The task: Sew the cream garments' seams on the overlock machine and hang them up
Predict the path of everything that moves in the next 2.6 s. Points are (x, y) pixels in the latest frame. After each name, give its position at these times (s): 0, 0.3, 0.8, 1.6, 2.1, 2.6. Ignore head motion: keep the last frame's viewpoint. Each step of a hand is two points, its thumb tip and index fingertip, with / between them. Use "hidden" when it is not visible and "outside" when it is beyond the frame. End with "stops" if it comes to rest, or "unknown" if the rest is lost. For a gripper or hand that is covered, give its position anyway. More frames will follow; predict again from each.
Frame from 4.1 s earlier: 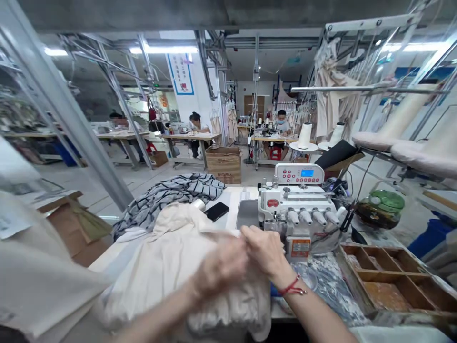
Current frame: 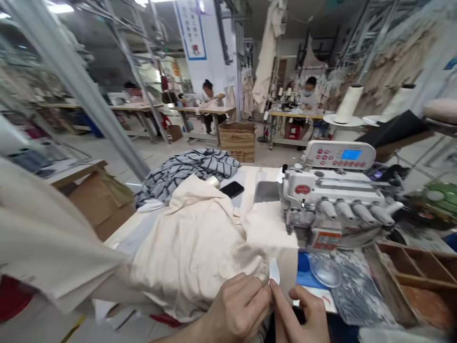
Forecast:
small white label: (274, 272) (281, 288) (283, 295) (285, 295) (287, 284) (292, 235)
left hand: (267, 294)/(273, 298) (269, 286)/(268, 300) (276, 293)/(283, 295) (284, 297)/(287, 299) (282, 277)/(277, 286) (289, 229)/(284, 221)

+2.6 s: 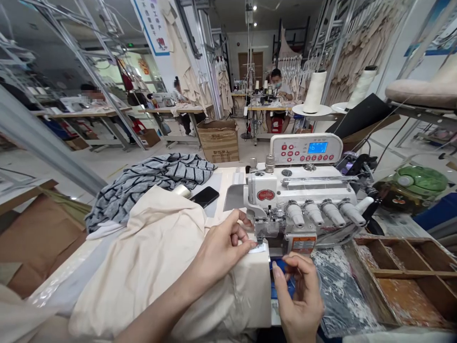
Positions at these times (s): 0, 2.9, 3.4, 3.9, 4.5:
cream garment: (171, 262) (192, 261) (209, 250) (197, 266) (184, 261)
small white label: (258, 247) (238, 187) hidden hidden hidden
left hand: (254, 239)/(250, 230) (217, 203)/(211, 222) (243, 166)/(237, 176) (167, 240)/(179, 223) (258, 250)/(262, 258)

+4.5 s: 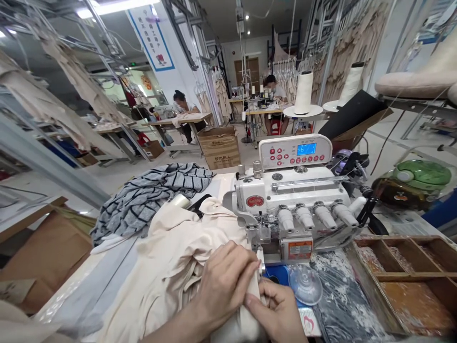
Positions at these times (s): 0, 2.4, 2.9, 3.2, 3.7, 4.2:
cream garment: (182, 272) hidden (207, 260) (202, 265) (183, 252) (185, 245)

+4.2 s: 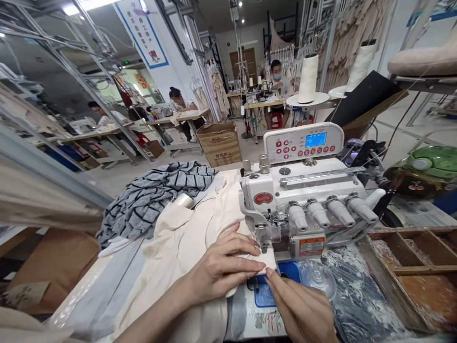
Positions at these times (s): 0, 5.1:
cream garment: (193, 248) (136, 308)
left hand: (254, 271)/(265, 268) (102, 271)/(114, 266)
right hand: (278, 287)/(264, 268) (191, 327)/(182, 305)

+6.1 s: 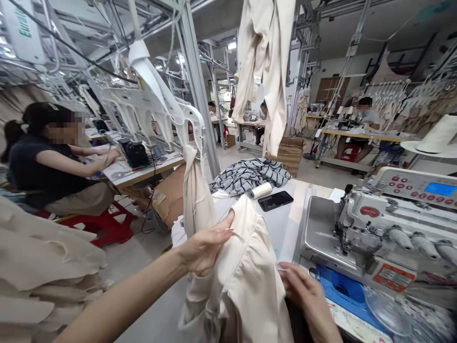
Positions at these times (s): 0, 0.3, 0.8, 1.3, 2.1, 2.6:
cream garment: (243, 276) (254, 276) (270, 273) (282, 270) (282, 278) (306, 294)
left hand: (233, 233)/(248, 213) (256, 246)/(265, 213) unknown
right hand: (291, 270)/(284, 267) (284, 304)/(275, 303) unknown

